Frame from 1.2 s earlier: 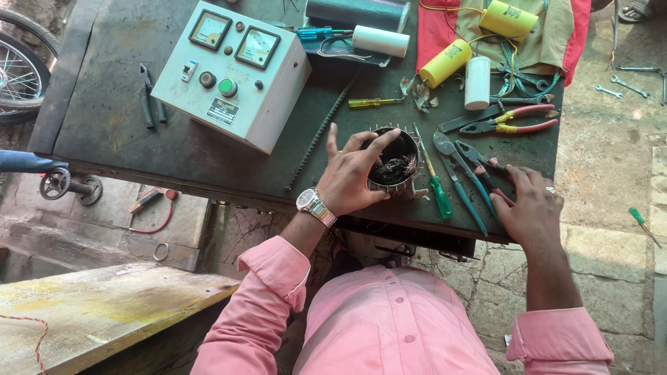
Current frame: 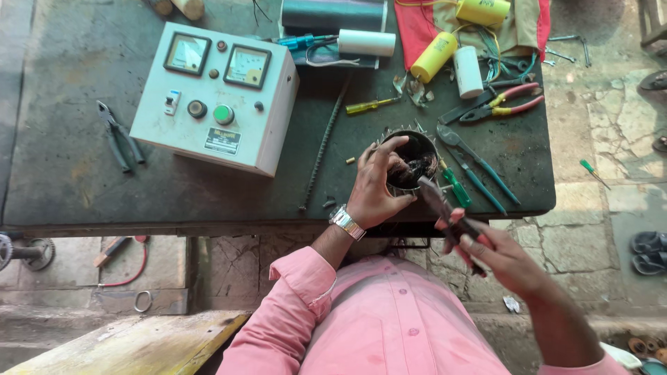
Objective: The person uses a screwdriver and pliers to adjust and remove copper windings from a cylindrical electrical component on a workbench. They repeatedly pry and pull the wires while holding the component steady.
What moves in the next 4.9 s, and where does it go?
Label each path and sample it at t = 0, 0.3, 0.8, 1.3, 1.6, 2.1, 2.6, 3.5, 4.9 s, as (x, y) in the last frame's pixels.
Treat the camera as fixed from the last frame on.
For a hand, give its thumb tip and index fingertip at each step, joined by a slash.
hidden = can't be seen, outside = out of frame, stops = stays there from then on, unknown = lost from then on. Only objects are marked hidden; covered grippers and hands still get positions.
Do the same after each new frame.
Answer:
red and black handled pliers: (450, 219) (449, 209) (440, 192) (432, 184) (430, 185) (431, 187) (433, 190) (499, 154) hidden
cylindrical motor stator with copper windings: (409, 161) (408, 162) (407, 160) (406, 159) (407, 160) (407, 161) (408, 158) (413, 161) (418, 143)
left hand: (413, 198)/(404, 138) (412, 198)/(403, 143) (413, 195)/(400, 143) (413, 195)/(401, 145) (413, 195)/(401, 145) (413, 195)/(403, 145) (413, 193)/(403, 145) (446, 195)/(415, 153) (420, 152)/(406, 149)
right hand: (463, 241)/(444, 226) (461, 228)/(449, 212) (451, 209)/(454, 211) (440, 206)/(442, 199) (445, 213)/(452, 209) (432, 218)/(444, 220) (438, 212)/(425, 203) (497, 173)/(509, 151) (425, 123)/(417, 129)

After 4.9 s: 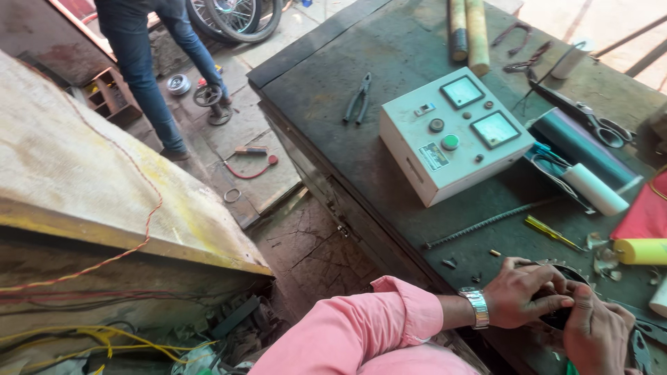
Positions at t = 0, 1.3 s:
cylindrical motor stator with copper windings: (563, 300) (575, 286)
left hand: (566, 307)/(549, 293) (573, 297)/(557, 282)
right hand: (583, 292)/(564, 291) (571, 285)/(569, 282)

